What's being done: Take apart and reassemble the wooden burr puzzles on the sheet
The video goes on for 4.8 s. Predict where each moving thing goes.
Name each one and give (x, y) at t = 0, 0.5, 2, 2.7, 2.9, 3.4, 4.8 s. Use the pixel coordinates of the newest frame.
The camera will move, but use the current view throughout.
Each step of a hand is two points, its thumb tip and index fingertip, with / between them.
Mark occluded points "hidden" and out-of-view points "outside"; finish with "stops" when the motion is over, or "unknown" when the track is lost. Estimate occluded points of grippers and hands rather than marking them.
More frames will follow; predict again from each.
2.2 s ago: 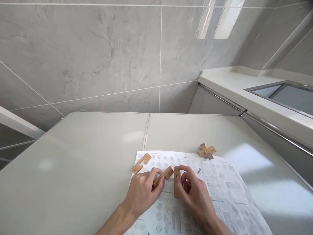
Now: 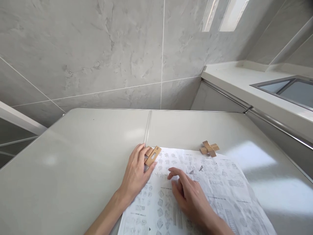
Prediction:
notched wooden block with black logo: (208, 147) (208, 147) (206, 147) (163, 176) (162, 176) (165, 176) (164, 170)
notched light wooden block: (210, 151) (210, 151) (208, 151) (166, 185) (165, 184) (169, 189) (167, 180)
notched light wooden block: (214, 148) (214, 148) (212, 147) (170, 179) (170, 178) (174, 180) (175, 169)
left hand: (154, 161)/(151, 148) (167, 184)/(173, 182) (165, 184)/(169, 189) (175, 200)/(172, 172) (175, 201)/(171, 172) (181, 206)/(169, 177) (175, 195)/(167, 165)
right hand: (176, 183)/(169, 175) (175, 180)/(170, 179) (204, 154)/(205, 148) (179, 182)/(176, 191) (176, 186)/(174, 183) (173, 183)/(173, 174) (177, 174)/(175, 167)

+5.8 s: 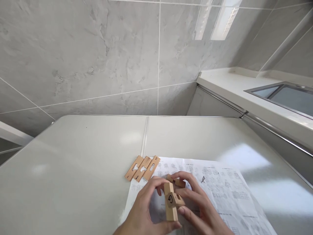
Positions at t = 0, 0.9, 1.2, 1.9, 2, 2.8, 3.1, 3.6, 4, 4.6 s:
flat wooden piece with side notch: (134, 168) (134, 168) (134, 168) (134, 168) (134, 168) (134, 168) (134, 168) (134, 168) (134, 168) (139, 162)
notched wooden block with black logo: (170, 202) (164, 186) (160, 188) (149, 186) stops
notched light wooden block: (178, 200) (171, 182) (165, 187) (156, 188) stops
notched light wooden block: (177, 182) (177, 178) (171, 184) (162, 191) (160, 193) stops
left hand: (182, 227)/(171, 187) (167, 194)/(163, 174) (169, 198)/(165, 174) (148, 179)/(146, 158) (134, 163)/(136, 154) (130, 160)/(134, 157) (131, 160)/(134, 158) (130, 160)/(135, 157) (126, 159)/(133, 163) (146, 167)/(139, 168)
right hand: (181, 206)/(169, 198) (182, 184)/(179, 179) (176, 194)/(171, 188) (173, 212)/(157, 199) (172, 214)/(157, 204) (177, 195)/(170, 197) stops

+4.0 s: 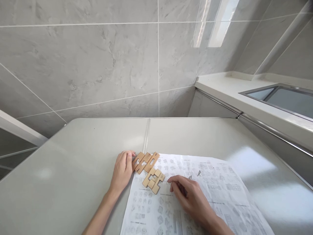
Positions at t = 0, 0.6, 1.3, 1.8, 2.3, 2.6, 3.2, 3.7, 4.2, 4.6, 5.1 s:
flat wooden piece with side notch: (138, 159) (142, 156) (149, 151) (149, 149) (150, 153) (149, 153) (129, 161) (147, 154) (149, 150) hidden hidden
flat wooden piece with side notch: (143, 163) (143, 163) (153, 156) (157, 156) (163, 159) (163, 159) (163, 159) (163, 159) hidden hidden hidden
flat wooden piece with closed oval slot: (152, 162) (152, 162) (154, 158) (154, 157) (153, 156) (153, 156) (153, 156) (153, 156) (153, 153) (149, 153) (155, 151)
left hand: (130, 154)/(136, 158) (147, 161)/(141, 162) (152, 157)/(144, 163) (150, 158)/(145, 160) (149, 154)/(145, 163) (147, 153)/(145, 155) (122, 168)/(122, 167) (144, 156)/(143, 159) (153, 156)/(145, 154) (148, 159)/(146, 153) (156, 153)/(155, 156)

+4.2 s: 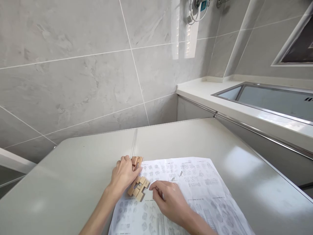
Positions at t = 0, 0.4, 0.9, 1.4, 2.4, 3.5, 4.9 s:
flat wooden piece with side notch: (134, 161) hidden hidden hidden (172, 195) (161, 189) (161, 189)
flat wooden piece with side notch: hidden hidden hidden hidden (142, 190) (133, 178) (140, 183)
flat wooden piece with closed oval slot: (138, 163) (135, 163) (138, 161) (158, 179) (153, 189) (163, 169) (162, 170)
left hand: (138, 167)/(132, 165) (134, 170)/(133, 165) (140, 163)/(140, 166) (166, 177)/(166, 178) (152, 175)/(160, 173) (140, 168)/(150, 173) (154, 178)/(154, 191)
right hand: (157, 190)/(150, 192) (156, 191)/(149, 193) (154, 187)/(149, 191) (171, 162)/(165, 164) (162, 168)/(163, 171) (164, 168)/(161, 165) (164, 173)/(161, 163)

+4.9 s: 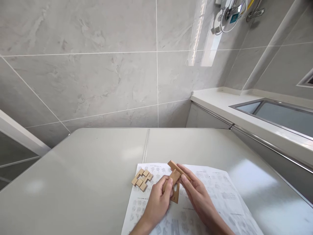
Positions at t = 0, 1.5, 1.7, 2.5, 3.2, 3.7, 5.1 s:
flat wooden piece with side notch: (176, 193) (176, 193) (176, 193) (176, 193) (191, 169) (198, 171) (180, 174)
flat wooden piece with side notch: (172, 181) (171, 184) (171, 179) (164, 174) (169, 173) (177, 178) (172, 181)
flat wooden piece with closed oval slot: (179, 172) (174, 174) (170, 176) (165, 171) (170, 172) (177, 178) (176, 179)
left hand: (174, 178)/(171, 192) (173, 178)/(171, 189) (172, 178)/(171, 188) (168, 177)/(168, 183) (169, 179)/(172, 182) (173, 183)/(177, 182) (171, 184)/(174, 186)
right hand: (183, 175)/(177, 165) (179, 181)/(170, 169) (176, 184)/(167, 171) (179, 183)/(178, 167) (186, 177)/(191, 159) (200, 166)/(196, 159) (187, 180)/(191, 181)

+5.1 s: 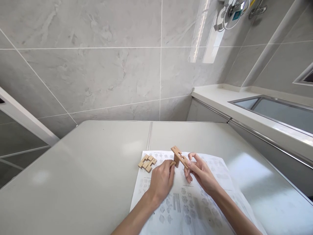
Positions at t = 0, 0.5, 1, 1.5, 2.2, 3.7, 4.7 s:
flat wooden piece with side notch: (180, 157) (179, 158) (178, 157) (178, 158) (179, 159) (176, 161) (174, 161)
left hand: (172, 165)/(175, 167) (173, 166)/(175, 168) (173, 166)/(174, 169) (173, 167)/(175, 168) (172, 166)/(174, 169) (172, 167)/(171, 152) (172, 168)/(172, 154)
right hand: (186, 160)/(190, 161) (185, 161)/(191, 165) (184, 161)/(190, 167) (184, 162)/(191, 167) (184, 161)/(192, 168) (180, 163)/(186, 169) (179, 164)/(184, 165)

